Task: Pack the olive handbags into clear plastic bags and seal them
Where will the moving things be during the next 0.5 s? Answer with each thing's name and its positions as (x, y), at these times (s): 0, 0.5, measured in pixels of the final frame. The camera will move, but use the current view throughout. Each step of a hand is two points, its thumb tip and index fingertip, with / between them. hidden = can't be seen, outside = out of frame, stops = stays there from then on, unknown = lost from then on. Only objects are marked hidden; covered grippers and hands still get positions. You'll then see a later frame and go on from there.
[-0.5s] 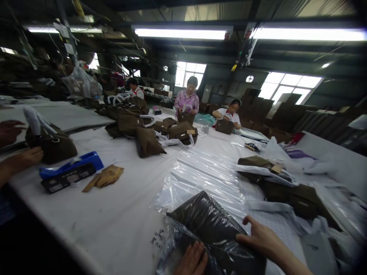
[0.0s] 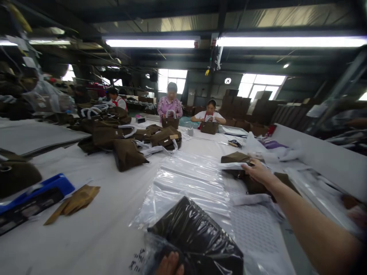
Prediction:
olive handbag in clear plastic bag: (196, 253) (200, 264)
right hand: (238, 170)/(244, 163) (224, 243)/(218, 224)

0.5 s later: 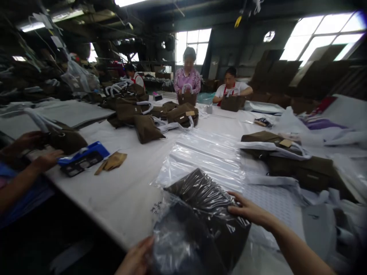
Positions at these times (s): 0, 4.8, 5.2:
olive handbag with white-wrapped handles: hidden (151, 191) (147, 219)
right hand: (229, 210)/(225, 195) (235, 215)/(247, 194) (179, 211)/(180, 169)

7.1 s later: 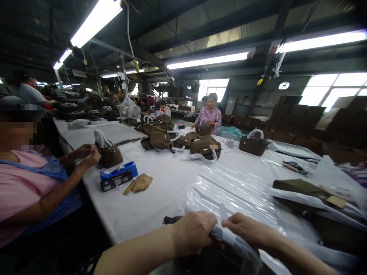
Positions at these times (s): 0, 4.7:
olive handbag with white-wrapped handles: (215, 256) (229, 255)
left hand: (221, 246)/(212, 232) (185, 255)/(185, 262)
right hand: (223, 223)/(229, 237) outside

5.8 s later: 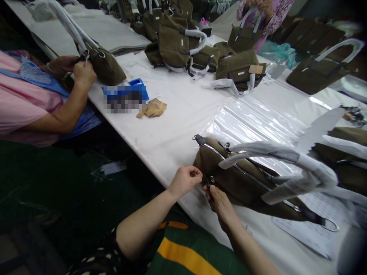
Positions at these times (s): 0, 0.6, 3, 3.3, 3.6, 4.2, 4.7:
olive handbag with white-wrapped handles: (252, 185) (253, 185) (236, 177) (245, 198) (232, 202) (232, 194) (239, 199)
black thread snips: (209, 191) (209, 191) hidden outside stops
right hand: (211, 185)/(204, 191) (211, 184)/(204, 190) (307, 191)/(277, 182) (263, 207)/(285, 189) (242, 228)/(274, 223) (248, 240)/(259, 232) (296, 259)/(292, 240)

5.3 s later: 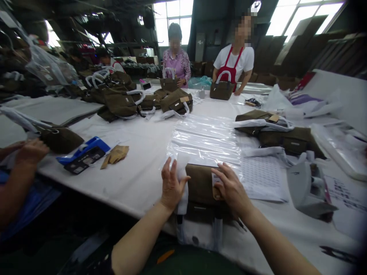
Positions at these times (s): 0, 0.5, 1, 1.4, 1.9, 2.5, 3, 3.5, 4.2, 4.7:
olive handbag with white-wrapped handles: (204, 192) (201, 188) (201, 185) (202, 178) (200, 165) stops
left hand: (188, 177)/(178, 162) (196, 178)/(197, 163) (198, 179)/(200, 165) (179, 163)/(183, 154) (191, 158)/(190, 156) (191, 144)/(190, 149) (197, 153)/(196, 143) (185, 135)/(187, 136) (177, 137)/(176, 137) (176, 135)/(177, 135)
right hand: (220, 180)/(212, 170) (199, 181)/(200, 165) (200, 179)/(199, 166) (215, 169)/(217, 155) (212, 162)/(212, 161) (210, 160)/(210, 158) (209, 150)/(211, 147) (227, 142)/(222, 143) (231, 146)/(232, 147) (235, 145)/(234, 145)

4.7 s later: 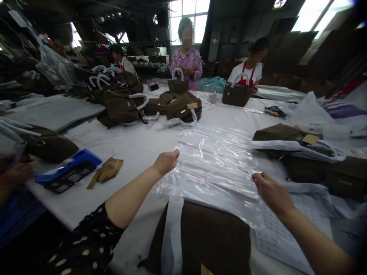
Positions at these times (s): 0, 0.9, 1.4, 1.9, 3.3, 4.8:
olive handbag with white-wrapped handles: (202, 241) (202, 241) (202, 241) (203, 252) (206, 262) (202, 257)
clear plastic bag: (213, 174) (213, 177) (217, 174) (214, 187) (212, 231) (200, 244)
left hand: (176, 159)/(178, 159) (168, 166)/(164, 168) (171, 161)/(167, 162) (158, 213)/(159, 192) outside (166, 267)/(169, 266)
right hand: (255, 181)/(254, 180) (257, 192)/(255, 192) (276, 197)/(269, 199) unknown

